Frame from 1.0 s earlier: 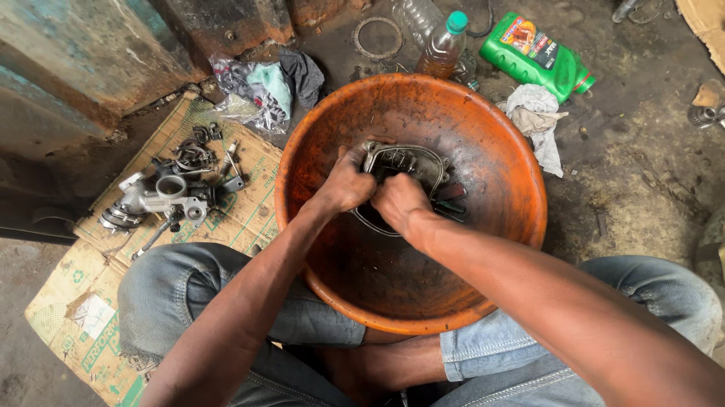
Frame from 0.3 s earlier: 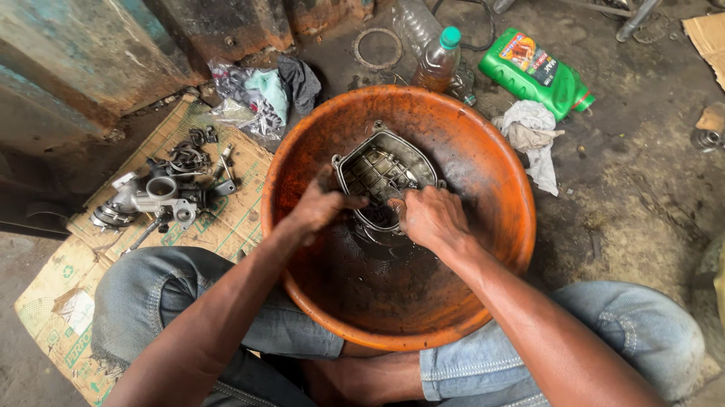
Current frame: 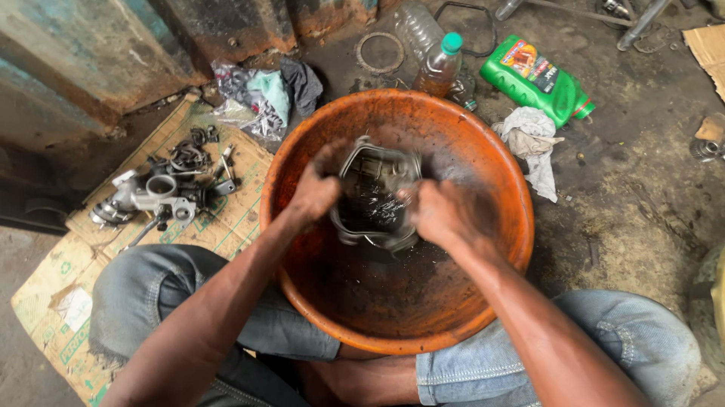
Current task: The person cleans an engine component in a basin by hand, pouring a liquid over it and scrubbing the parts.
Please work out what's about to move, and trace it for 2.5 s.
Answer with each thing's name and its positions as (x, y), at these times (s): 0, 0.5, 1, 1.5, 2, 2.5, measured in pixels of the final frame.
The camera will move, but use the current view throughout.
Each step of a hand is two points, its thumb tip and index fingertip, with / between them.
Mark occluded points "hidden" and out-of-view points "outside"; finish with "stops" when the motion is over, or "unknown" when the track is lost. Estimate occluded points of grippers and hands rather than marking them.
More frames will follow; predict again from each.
metal engine cover: (378, 194) (367, 210) (371, 206) (371, 212) (370, 215) (376, 210)
left hand: (350, 189)/(345, 143) (349, 198)/(370, 160) (345, 190)/(369, 158) (351, 193)/(364, 164) (356, 194)/(373, 159) (353, 190)/(370, 158)
right hand: (412, 213)/(422, 201) (384, 229)/(385, 244) (385, 230)/(386, 234) (396, 209)/(378, 203) (391, 212)/(387, 213) (385, 227)/(371, 215)

